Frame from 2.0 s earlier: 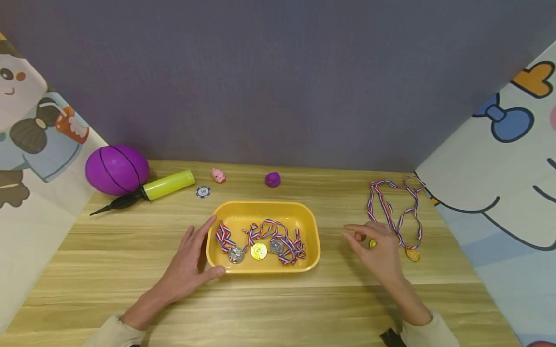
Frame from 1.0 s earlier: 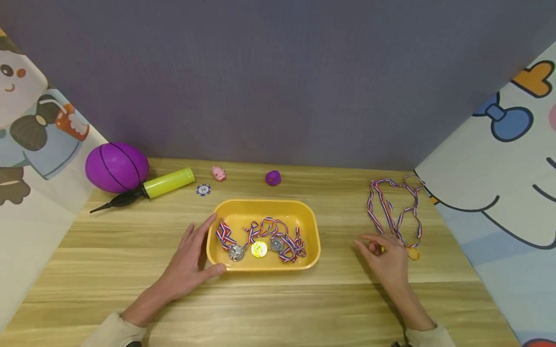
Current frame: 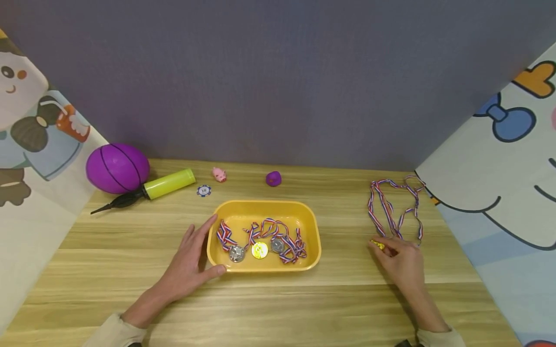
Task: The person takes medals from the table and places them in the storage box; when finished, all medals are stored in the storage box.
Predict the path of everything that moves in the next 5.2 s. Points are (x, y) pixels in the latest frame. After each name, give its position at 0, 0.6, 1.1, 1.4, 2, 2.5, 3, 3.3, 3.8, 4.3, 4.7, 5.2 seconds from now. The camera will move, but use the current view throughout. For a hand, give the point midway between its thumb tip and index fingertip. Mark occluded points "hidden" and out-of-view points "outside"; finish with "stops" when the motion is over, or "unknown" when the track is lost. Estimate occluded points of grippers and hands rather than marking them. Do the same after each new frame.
yellow-gold medal with striped ribbon: (381, 247) (376, 246) (365, 248) (358, 251) (356, 253) (357, 250) (355, 248) (355, 248) (361, 242) (379, 230) (387, 230) (385, 227)
right hand: (375, 244) (378, 247) (366, 250) (359, 254) (366, 257) (360, 255) (359, 252) (359, 253) (364, 246) (384, 235) (391, 231) (389, 228)

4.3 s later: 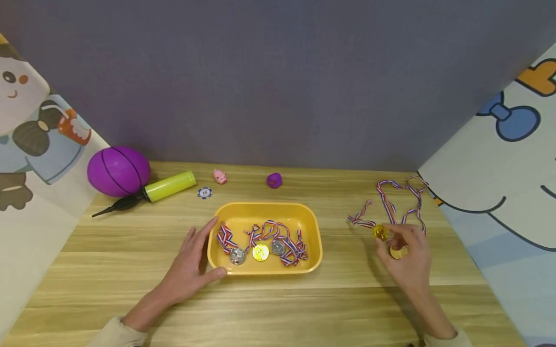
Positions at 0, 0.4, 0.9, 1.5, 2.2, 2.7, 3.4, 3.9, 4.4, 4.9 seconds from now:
yellow-gold medal with striped ribbon: (381, 232) (389, 232) (386, 229) (370, 223) (360, 211) (354, 200) (339, 192) (315, 195) (284, 212) (277, 224)
right hand: (386, 237) (393, 232) (391, 229) (375, 225) (366, 214) (361, 202) (344, 192) (318, 195) (285, 213) (277, 226)

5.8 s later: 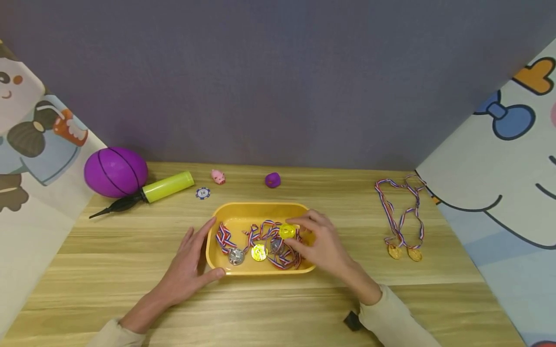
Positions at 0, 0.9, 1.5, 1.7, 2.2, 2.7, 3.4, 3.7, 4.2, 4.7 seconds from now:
right hand: (287, 234) (293, 236) (295, 235) (298, 234) (311, 234) (332, 234) (368, 237) (378, 237) (395, 242) (406, 249)

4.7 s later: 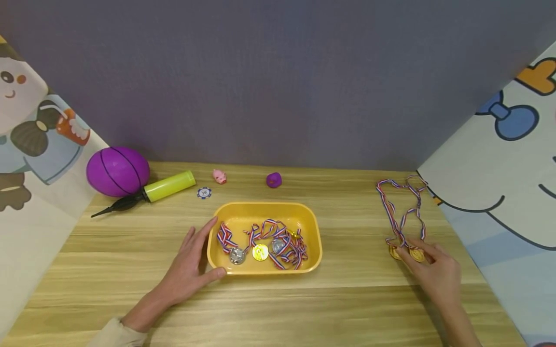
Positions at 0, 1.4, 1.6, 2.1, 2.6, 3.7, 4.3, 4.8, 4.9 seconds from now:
bronze-gold medal with striped ribbon: (395, 252) (384, 253) (383, 254) (385, 255) (395, 250) (403, 224) (397, 218) (380, 219) (377, 219)
right hand: (408, 249) (390, 258) (389, 259) (389, 259) (402, 253) (413, 226) (400, 219) (382, 219) (380, 218)

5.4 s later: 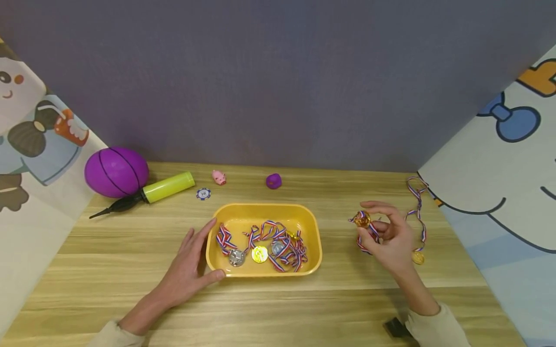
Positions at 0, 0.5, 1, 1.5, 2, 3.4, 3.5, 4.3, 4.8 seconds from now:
bronze-gold medal with striped ribbon: (362, 219) (355, 216) (351, 209) (351, 200) (348, 186) (288, 173) (283, 177) (262, 180) (267, 204)
right hand: (367, 223) (361, 220) (358, 212) (358, 202) (354, 188) (293, 174) (288, 178) (264, 183) (267, 207)

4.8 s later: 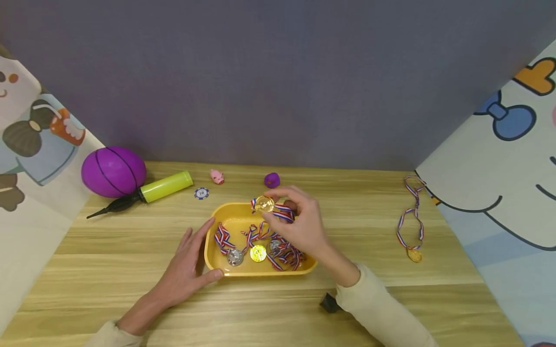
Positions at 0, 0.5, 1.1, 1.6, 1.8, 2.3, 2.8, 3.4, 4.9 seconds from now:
bronze-gold medal with striped ribbon: (265, 203) (276, 216) (289, 225) (286, 234) stops
right hand: (266, 207) (277, 218) (288, 227) (285, 238) (285, 237) (298, 229) (329, 230) (376, 236) (420, 256)

